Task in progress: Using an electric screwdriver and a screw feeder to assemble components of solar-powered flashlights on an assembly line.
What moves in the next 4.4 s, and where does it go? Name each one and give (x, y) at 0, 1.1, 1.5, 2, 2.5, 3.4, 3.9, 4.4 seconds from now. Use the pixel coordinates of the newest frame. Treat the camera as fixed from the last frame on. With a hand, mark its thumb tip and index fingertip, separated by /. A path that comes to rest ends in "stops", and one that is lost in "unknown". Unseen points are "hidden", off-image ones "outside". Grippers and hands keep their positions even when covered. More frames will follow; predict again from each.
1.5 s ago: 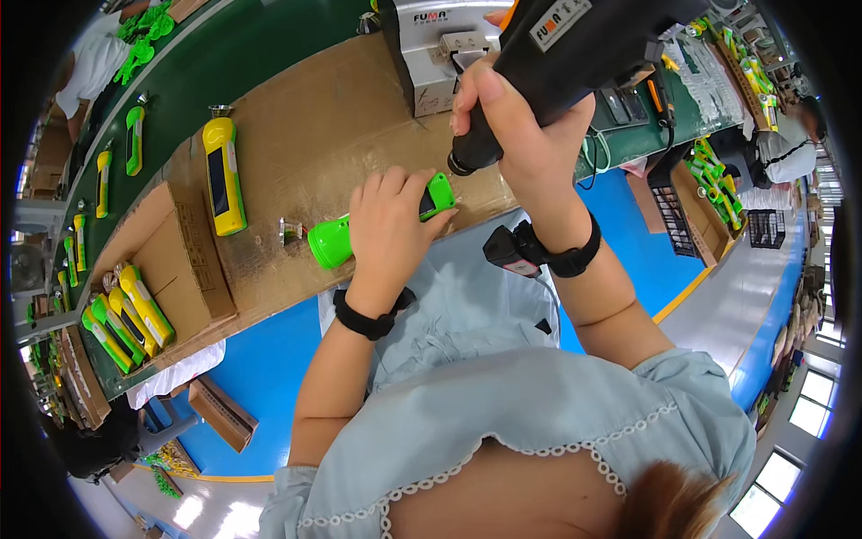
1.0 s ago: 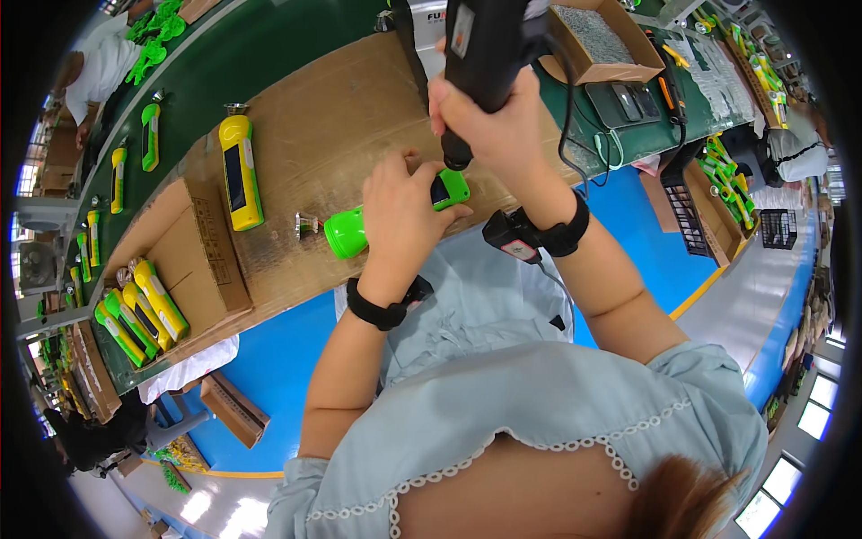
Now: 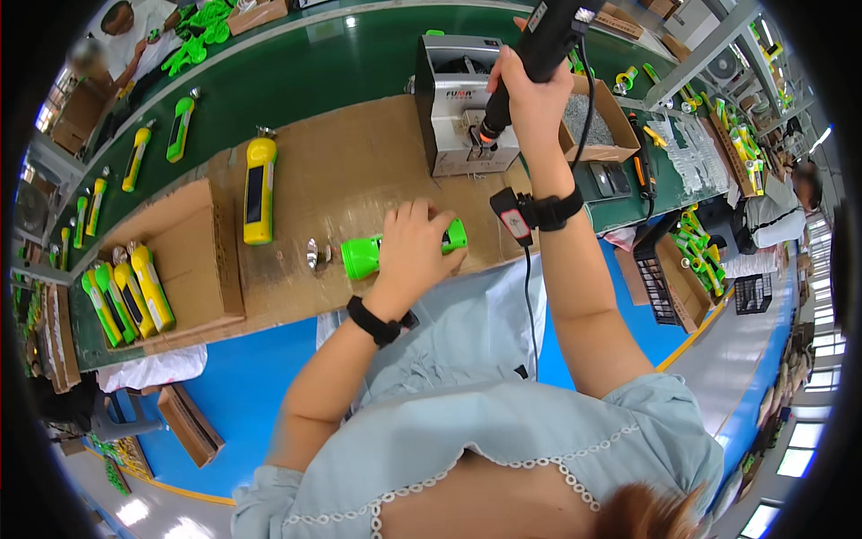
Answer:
black electric screwdriver: (536, 57) (486, 146) (485, 151) (434, 126) (470, 129) (505, 56) (539, 53) (556, 79)
green and yellow solar flashlight: (404, 248) (414, 248) (413, 253) (400, 242) (404, 242) (426, 228) stops
left hand: (457, 249)/(450, 219) (412, 268)/(398, 232) (407, 269)/(400, 238) (402, 259)/(392, 221) (396, 264)/(388, 227) (407, 251)/(402, 216) stops
right hand: (501, 53)/(516, 47) (439, 161)/(442, 101) (435, 164)/(439, 107) (382, 173)/(386, 134) (425, 173)/(427, 102) (475, 65)/(488, 55) (506, 43)/(521, 43) (511, 67)/(530, 60)

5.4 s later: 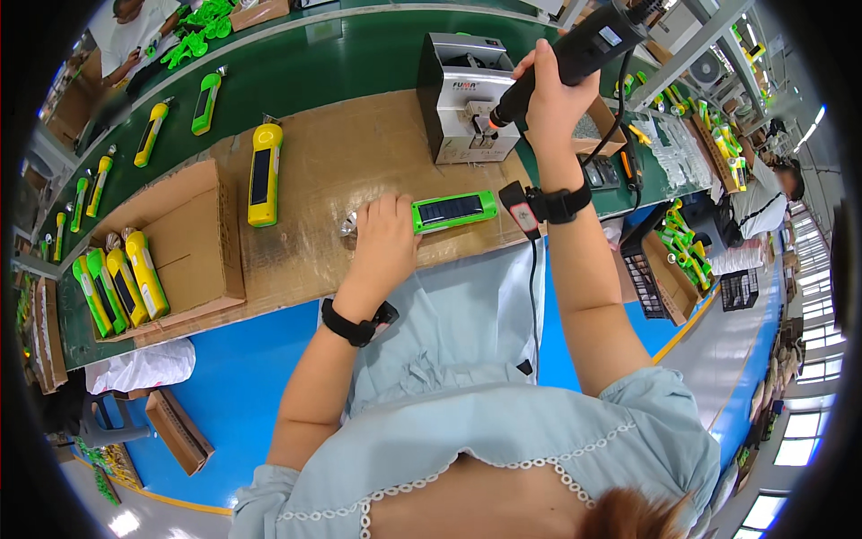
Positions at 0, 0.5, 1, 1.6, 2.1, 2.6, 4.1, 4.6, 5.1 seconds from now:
black electric screwdriver: (566, 65) (528, 70) (514, 132) (480, 138) (464, 139) (497, 129) (569, 114) (516, 115) (548, 113)
green and yellow solar flashlight: (434, 216) (431, 215) (419, 217) (413, 221) (445, 204) (407, 90) (402, 37) stops
yellow solar flashlight: (264, 174) (264, 174) (264, 174) (264, 174) (264, 174) (264, 174) (415, 210) stops
left hand: (416, 234)/(411, 200) (418, 235)/(411, 201) (418, 234)/(413, 200) (410, 236)/(410, 214) (401, 234)/(400, 207) (387, 139)/(351, 119) (444, 228)/(423, 195) stops
right hand: (536, 44)/(552, 36) (498, 55)/(510, 49) (467, 133)/(472, 96) (419, 167)/(429, 131) (411, 175)/(433, 131) (454, 161)/(498, 115) (526, 112)/(537, 86) (471, 127)/(489, 110) (503, 115)/(517, 89)

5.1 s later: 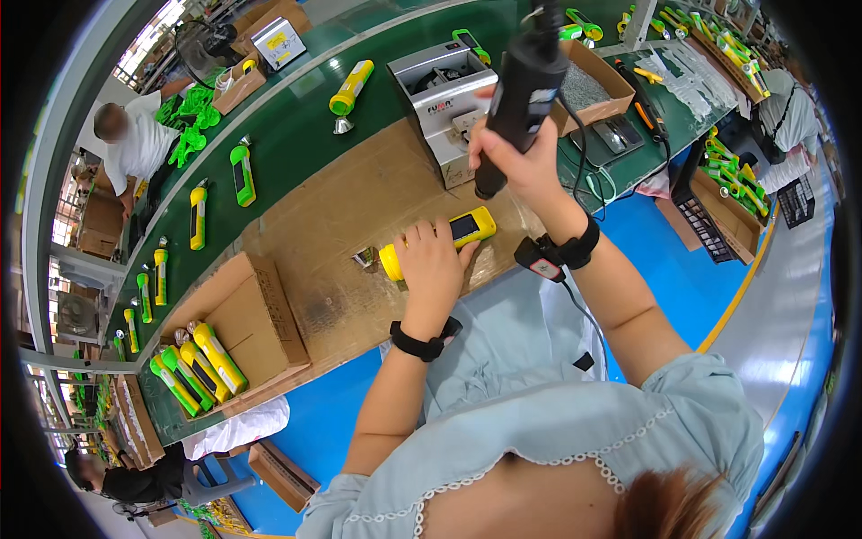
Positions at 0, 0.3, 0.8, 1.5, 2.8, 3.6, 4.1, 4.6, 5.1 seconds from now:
black electric screwdriver: (520, 110) (513, 43) (527, 96) (550, 135) (486, 67) (435, 130) (376, 142) (508, 36) (491, 66)
yellow solar flashlight: (436, 243) (435, 242) (437, 242) (434, 245) (421, 252) (423, 247) (448, 233) stops
left hand: (471, 244)/(441, 225) (480, 239)/(458, 216) (493, 236)/(476, 209) (492, 236)/(474, 208) (421, 271)/(400, 240) (448, 256)/(421, 225) (439, 256)/(417, 225) (433, 266)/(416, 232) (432, 260)/(414, 232)
right hand: (473, 133)/(478, 97) (470, 51)/(484, 26) (483, 108)/(484, 68) (496, 163)/(514, 117) (450, 69)/(458, 50) (390, 178)/(395, 138) (358, 194)/(373, 148) (463, 47)/(492, 28) (447, 83)/(464, 62)

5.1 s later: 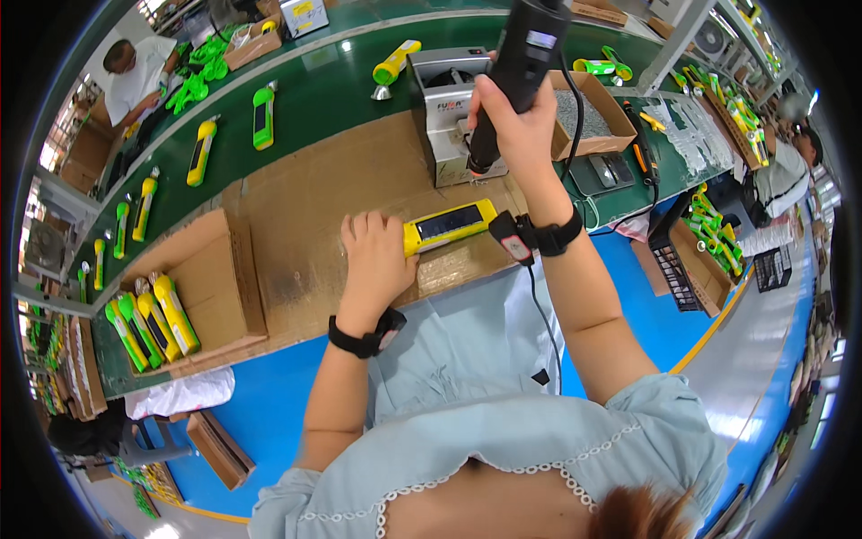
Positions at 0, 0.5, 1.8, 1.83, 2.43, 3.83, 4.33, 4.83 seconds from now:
black electric screwdriver: (517, 78) (492, 155) (496, 198) (496, 188) (447, 133) (487, 110) (562, 70) (525, 84)
yellow solar flashlight: (431, 232) (416, 234) (389, 278) (379, 273) (358, 89) stops
green solar flashlight: (263, 117) (263, 117) (263, 117) (263, 117) (263, 117) (321, 253) (431, 268) (419, 236)
left hand: (409, 254)/(398, 222) (413, 254)/(398, 225) (387, 299)/(367, 275) (377, 298)/(356, 276) (328, 97)/(294, 103) (350, 283)/(320, 243) (421, 280)/(413, 237) (440, 245)/(413, 229)
right hand: (473, 83)/(493, 68) (434, 185)/(446, 127) (439, 243)/(433, 170) (450, 239)/(437, 162) (402, 164)/(412, 118) (444, 122)/(467, 96) (522, 67)/(543, 51) (488, 89)/(504, 72)

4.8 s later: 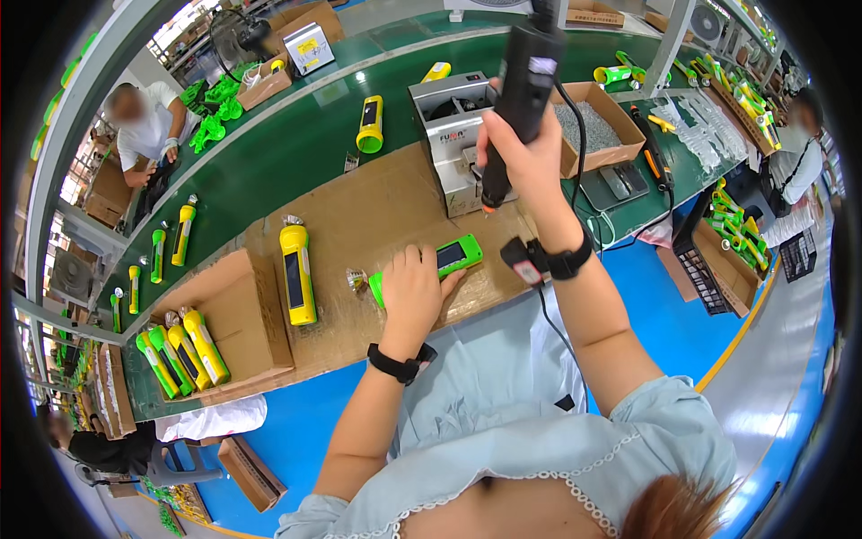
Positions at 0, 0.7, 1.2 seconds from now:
black electric screwdriver: (517, 108) (543, 172) (522, 169)
right hand: (480, 119)/(495, 99) (494, 193)/(507, 155) (484, 185)/(494, 140)

